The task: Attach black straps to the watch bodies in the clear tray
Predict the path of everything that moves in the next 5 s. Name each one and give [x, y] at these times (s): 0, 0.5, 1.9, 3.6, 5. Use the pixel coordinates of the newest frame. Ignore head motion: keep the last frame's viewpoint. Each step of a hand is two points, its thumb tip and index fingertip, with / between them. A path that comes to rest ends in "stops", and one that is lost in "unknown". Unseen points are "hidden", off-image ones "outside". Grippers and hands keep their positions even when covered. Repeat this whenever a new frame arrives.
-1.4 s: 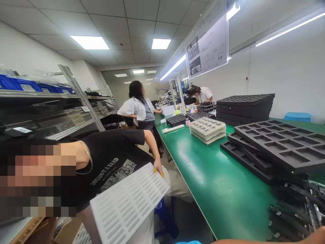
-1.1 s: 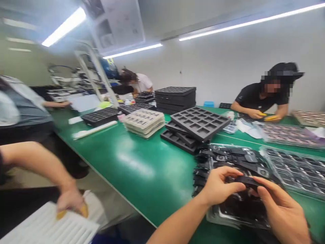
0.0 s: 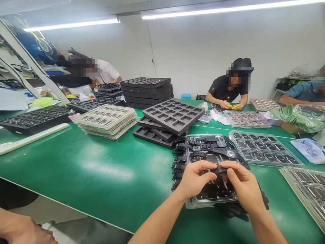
black watch with strap: [219, 170] [221, 184] [214, 155] stops
black watch with strap: [230, 153] [230, 153] [232, 151] [212, 167] [205, 175]
left hand: [217, 175]/[218, 169] [208, 179]/[218, 178] [201, 161]/[205, 163] [208, 176]/[215, 166] [195, 161]/[201, 155]
right hand: [223, 171]/[219, 167] [216, 178]/[221, 175] [232, 153]/[231, 150] [215, 170]/[215, 165] [224, 175]/[216, 161]

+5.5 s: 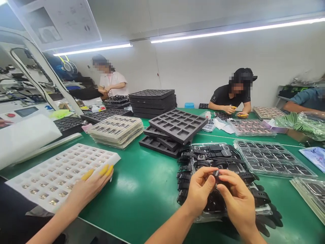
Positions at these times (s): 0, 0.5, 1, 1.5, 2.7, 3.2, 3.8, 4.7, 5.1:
black watch with strap: [217, 180] [215, 178] [212, 183] [226, 185] [226, 180] [219, 181] [222, 176] [227, 186] [228, 179]
left hand: [213, 176]/[217, 171] [213, 174]/[214, 168] [210, 180]/[216, 184] [226, 190]/[231, 197] [221, 188]/[228, 184] [218, 181]/[224, 178] [218, 177]/[218, 167] [221, 184]/[221, 176] [222, 184]/[223, 177]
right hand: [217, 183]/[218, 179] [216, 182]/[212, 175] [217, 175]/[212, 169] [231, 151]/[224, 152] [228, 173]/[226, 182] [222, 181]/[218, 177] [222, 178]/[226, 179] [235, 181]/[229, 170] [239, 182]/[231, 179]

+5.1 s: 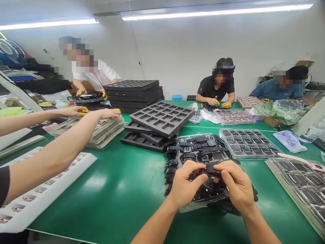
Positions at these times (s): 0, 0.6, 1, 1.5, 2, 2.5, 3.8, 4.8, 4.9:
black watch with strap: [211, 170] [208, 170] [208, 170] [208, 169] [209, 171] [211, 172] [221, 185] [219, 153] [219, 153]
left hand: [205, 175]/[206, 168] [205, 174]/[202, 163] [205, 176]/[206, 166] [203, 171]/[202, 165] [206, 175]/[204, 167] [209, 177]/[208, 169] [208, 183]/[212, 181] [173, 158]/[178, 158] [176, 159]/[181, 158]
right hand: [220, 172]/[213, 170] [215, 171]/[211, 168] [213, 171]/[210, 170] [213, 171]/[209, 170] [214, 171]/[211, 171] [214, 171]/[211, 171] [218, 175]/[226, 168] [199, 148]/[197, 146] [203, 144]/[202, 142]

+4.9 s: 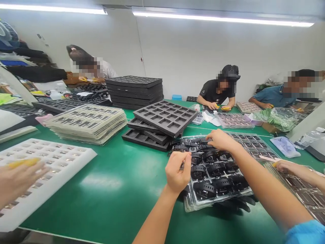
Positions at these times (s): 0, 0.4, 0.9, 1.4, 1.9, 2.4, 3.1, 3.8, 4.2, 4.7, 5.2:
black watch with strap: [214, 142] [214, 142] [217, 141] [242, 126] [214, 160] [206, 171] [221, 174] [222, 164] [218, 169] [216, 172] [219, 191]
left hand: [188, 157]/[192, 157] [192, 158]/[197, 158] [193, 158]/[198, 158] [199, 160]/[203, 158] [213, 164]/[215, 156] [197, 154]/[202, 153] [217, 177]/[221, 168] [213, 161]/[216, 158] [215, 169]/[215, 164] [218, 169]/[215, 163] [222, 177]/[223, 184]
right hand: [207, 145]/[206, 143] [215, 146]/[215, 143] [214, 146]/[214, 143] [240, 122]/[236, 127] [219, 164]/[210, 152] [232, 186]/[227, 178] [224, 167]/[221, 169] [240, 166]/[222, 153] [221, 173]/[220, 170] [218, 174]/[216, 172] [215, 167]/[219, 178]

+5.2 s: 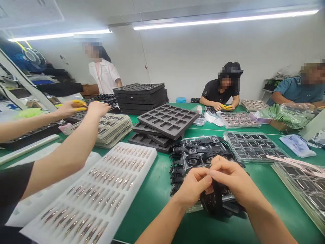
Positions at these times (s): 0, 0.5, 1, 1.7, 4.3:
black watch with strap: [212, 192] [210, 194] [219, 183] [217, 171] [212, 172]
left hand: [214, 177]/[218, 185] [210, 173]/[215, 184] [218, 180]/[222, 191] [209, 176]/[218, 171] [213, 179]/[211, 168]
right hand: [208, 168]/[213, 179] [210, 173]/[210, 181] [219, 146]/[217, 149] [220, 163]/[219, 176] unknown

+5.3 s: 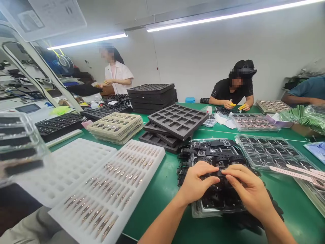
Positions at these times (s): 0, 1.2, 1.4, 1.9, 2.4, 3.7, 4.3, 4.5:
black watch with strap: [222, 176] [220, 172] [221, 174] [224, 177] [221, 176] [223, 180] [229, 182] [228, 185]
left hand: [220, 180]/[221, 172] [221, 180]/[218, 169] [219, 179]/[219, 169] [221, 181]/[221, 173] [220, 179]/[221, 170] [216, 176]/[221, 175] [217, 179]/[224, 179] [219, 182]/[224, 182]
right hand: [228, 176]/[222, 176] [227, 180]/[223, 175] [227, 177]/[222, 177] [228, 175]/[223, 173] [227, 178]/[224, 178] [227, 174]/[222, 174] [220, 177]/[221, 174] [221, 180]/[220, 177]

